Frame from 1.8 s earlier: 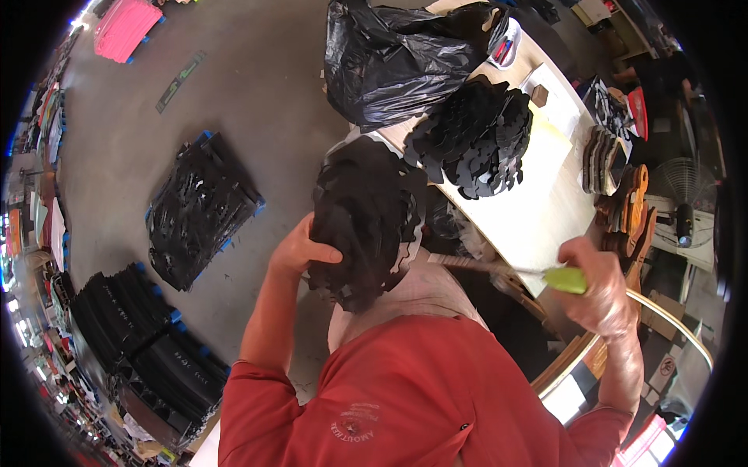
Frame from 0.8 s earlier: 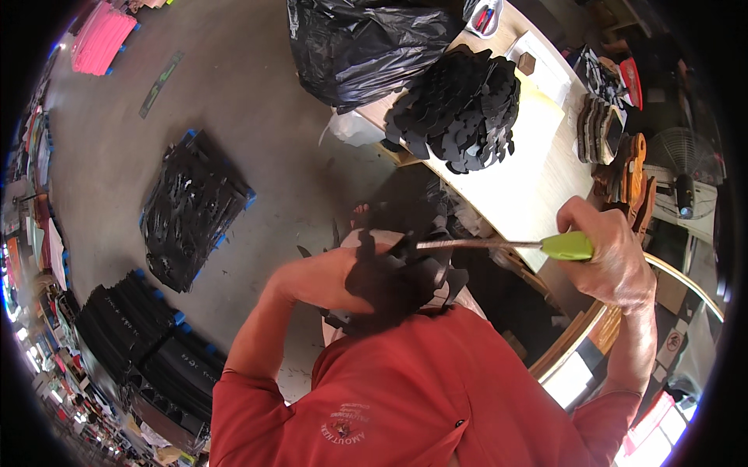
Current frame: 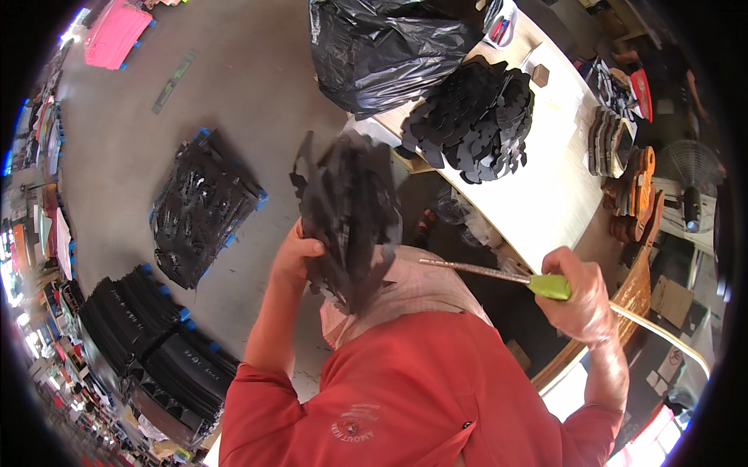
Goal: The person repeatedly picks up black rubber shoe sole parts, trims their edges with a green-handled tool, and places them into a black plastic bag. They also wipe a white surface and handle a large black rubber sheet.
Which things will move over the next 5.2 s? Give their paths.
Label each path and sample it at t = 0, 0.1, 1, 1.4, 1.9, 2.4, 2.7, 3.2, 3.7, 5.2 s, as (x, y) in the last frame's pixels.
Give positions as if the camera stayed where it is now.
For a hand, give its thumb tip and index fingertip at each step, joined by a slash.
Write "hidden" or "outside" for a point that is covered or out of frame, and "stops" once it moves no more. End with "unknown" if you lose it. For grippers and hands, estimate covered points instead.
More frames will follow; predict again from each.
green-handled air blow gun: (549, 286) (550, 285) (538, 279) (540, 280) (552, 233) (522, 267) (557, 252) (560, 243) (550, 243) (577, 309)
bunch of black shoe cutouts: (348, 219) (323, 209) (288, 176) (292, 187) (289, 219) (283, 238) (281, 240) (342, 261) (368, 238) (461, 163)
left hand: (322, 250)/(336, 210) (298, 231)/(326, 195) (252, 153)/(290, 114) (264, 186)/(312, 136) (289, 218)/(350, 240) (348, 299)/(334, 225) (359, 300)/(329, 211) (315, 266)/(341, 223) (331, 279)/(358, 229) (464, 175)/(466, 142)
right hand: (543, 286)/(552, 272) (537, 289)/(548, 274) (535, 275)/(548, 264) (539, 268)/(555, 256) (570, 211)/(589, 197) (555, 224)/(575, 209) (570, 206)/(593, 190) (571, 201)/(590, 177) (563, 211)/(576, 191) (510, 219)/(525, 200)

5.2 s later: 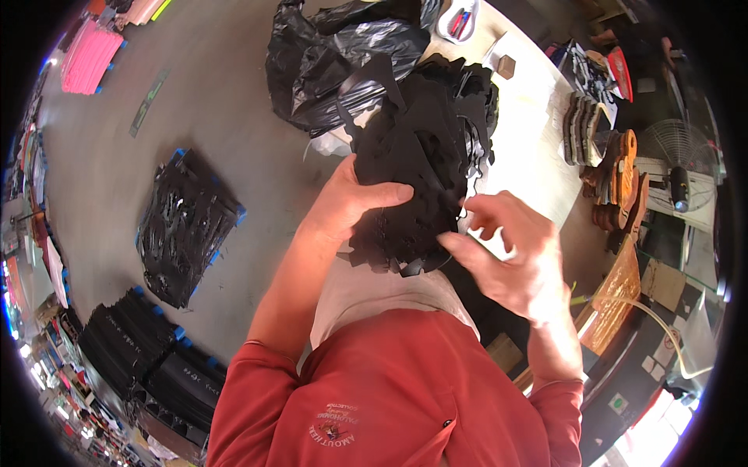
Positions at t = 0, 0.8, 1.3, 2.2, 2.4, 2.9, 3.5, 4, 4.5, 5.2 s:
bunch of black shoe cutouts: (407, 181) (416, 193) (419, 184) (402, 162) (409, 147) (445, 122) (429, 87) (358, 50) (350, 69) (333, 54)
black plastic bag: (337, 64) (337, 64) (337, 64) (337, 64) (337, 64) (337, 64) (337, 64) (335, 69) (328, 33) (309, 61)
left hand: (408, 195)/(412, 156) (420, 216)/(423, 185) (421, 209)/(413, 159) (398, 184)/(373, 127) (396, 157)/(379, 123) (443, 127)/(421, 91) (335, 27)/(347, 29) (314, 52)/(309, 39) (239, 33)/(244, 28) (254, 95)/(266, 98)
right hand: (459, 238)/(476, 216) (475, 139)/(476, 148) (459, 218)/(432, 191) (391, 213)/(391, 178) (392, 198)/(393, 161) (427, 161)/(421, 132) (428, 118)/(429, 96) (365, 58)/(369, 59) (349, 68)/(345, 74) (353, 52)/(337, 64)

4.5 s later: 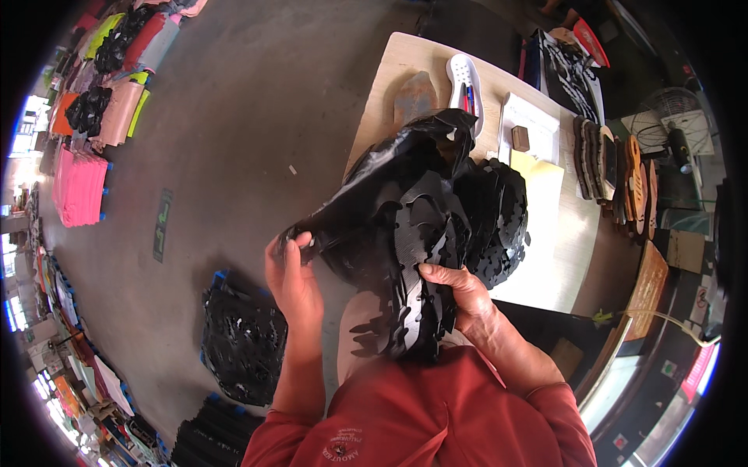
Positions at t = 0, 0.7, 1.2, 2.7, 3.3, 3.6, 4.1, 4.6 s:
bunch of black shoe cutouts: (423, 266) (405, 260) (418, 273) (406, 231) (413, 212) (415, 204) stops
black plastic bag: (368, 198) (353, 220) (360, 219) (353, 236) (357, 238) (361, 236) (365, 232) (368, 242)
left hand: (289, 242)/(289, 231) (332, 292)/(344, 291) (301, 272)/(318, 273) (349, 328)/(369, 333) (300, 315)/(312, 298) (300, 312)/(316, 302) (312, 314)/(328, 295) (318, 319)/(332, 288)
right hand: (423, 268)/(415, 264) (425, 257)/(407, 258) (429, 259)/(416, 260) (399, 196)/(394, 195) (421, 250)/(420, 244) (436, 238)/(453, 203) (388, 262)/(387, 250) (382, 168)/(380, 151)

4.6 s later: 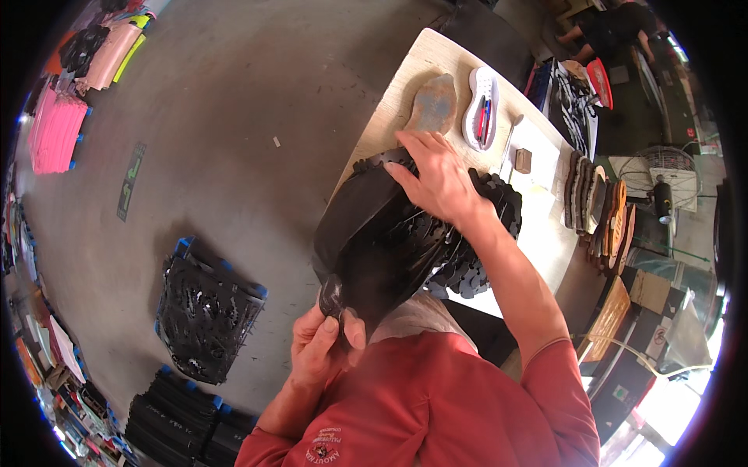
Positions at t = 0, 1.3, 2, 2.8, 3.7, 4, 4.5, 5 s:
black plastic bag: (374, 239) (392, 226) (423, 232) (416, 210) stops
bunch of black shoe cutouts: (491, 210) (491, 210) (491, 210) (491, 210) (517, 225) stops
left hand: (325, 321)/(345, 288) (307, 323)/(331, 301) (294, 328)/(332, 299) (425, 311)/(433, 296) (460, 229)/(455, 208) (457, 229)/(453, 211) (461, 224)/(443, 205) (467, 223)/(445, 207)
right hand: (404, 165)/(405, 147) (522, 158)/(508, 133) (580, 153)/(573, 116) (508, 228)/(524, 224) (475, 234)/(501, 218) (471, 237)/(507, 211) (473, 239)/(504, 216) (490, 231)/(514, 214)

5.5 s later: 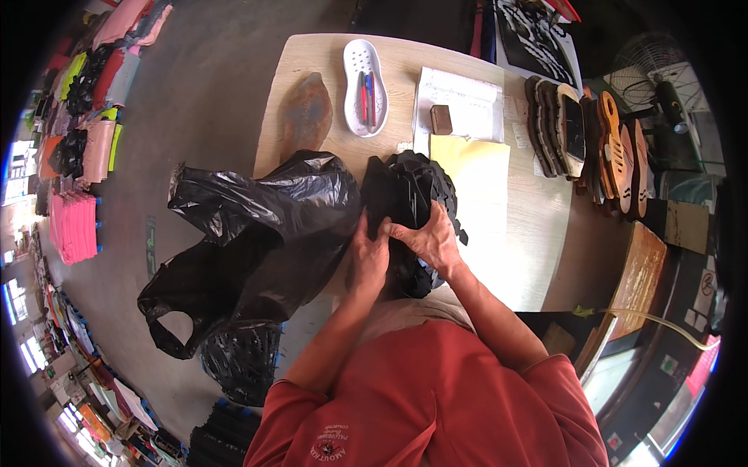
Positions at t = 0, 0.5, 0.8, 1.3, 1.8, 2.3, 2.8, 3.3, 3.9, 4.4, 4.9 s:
bunch of black shoe cutouts: (407, 210) (415, 218) (418, 227) (421, 244) (407, 237) (394, 244) (410, 238) (477, 286) (476, 270) (470, 262) (407, 272)
left hand: (382, 221)/(367, 209) (402, 243)/(375, 212) (415, 260)/(372, 199) (414, 288)/(407, 237) (394, 293)/(398, 248) (384, 266)/(387, 229) (409, 271)/(400, 218) (459, 331)/(461, 278) (463, 316)/(453, 252) (453, 334)/(405, 208) (402, 308)/(408, 250)
right hand: (389, 228)/(425, 198) (414, 244)/(424, 216) (421, 260)/(429, 225) (415, 279)/(428, 247) (448, 211)/(447, 196) (424, 257)/(438, 215) (420, 275)/(430, 219) (475, 327)/(482, 234) (473, 316)/(476, 241) (485, 275)/(479, 218) (413, 263)/(430, 217)

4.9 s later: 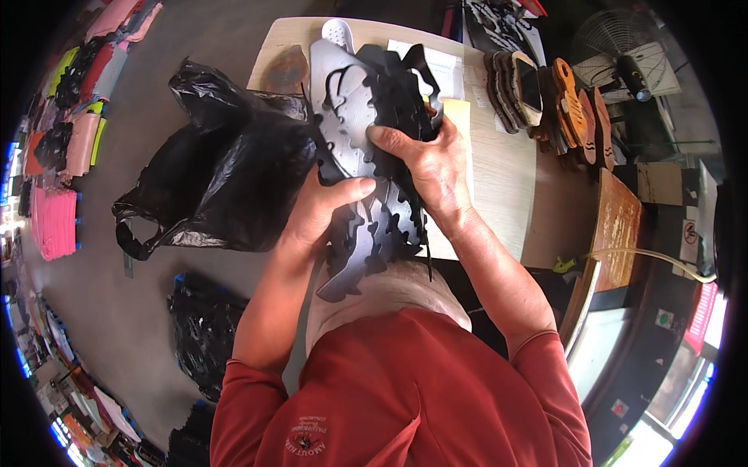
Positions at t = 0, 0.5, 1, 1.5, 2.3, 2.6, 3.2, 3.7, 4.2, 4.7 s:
green-handled air blow gun: (566, 265) (566, 265) (566, 265) (562, 264) (522, 264) (510, 311) (460, 329) (466, 344) (473, 330) (463, 346)
bunch of black shoe cutouts: (372, 158) (347, 211) (351, 207) (351, 253) (329, 330) (360, 368) (377, 392) (375, 374) (351, 375) (299, 359)
left hand: (368, 185)/(373, 150) (330, 237)/(355, 187) (327, 239)/(354, 210) (335, 278)/(353, 232) (318, 374)/(316, 335) (349, 396)/(352, 362) (379, 419)/(372, 364) (372, 401)/(365, 356) (347, 397)/(349, 362) (295, 392)/(296, 353)
right hand: (375, 136)/(390, 112) (387, 222)/(431, 167) (469, 232)/(477, 195) (555, 251)/(561, 253) (531, 299)/(516, 282) (510, 329)/(512, 310) (479, 343)/(484, 319) (480, 356)/(481, 337) (482, 346)/(493, 336) (471, 359)/(467, 342)

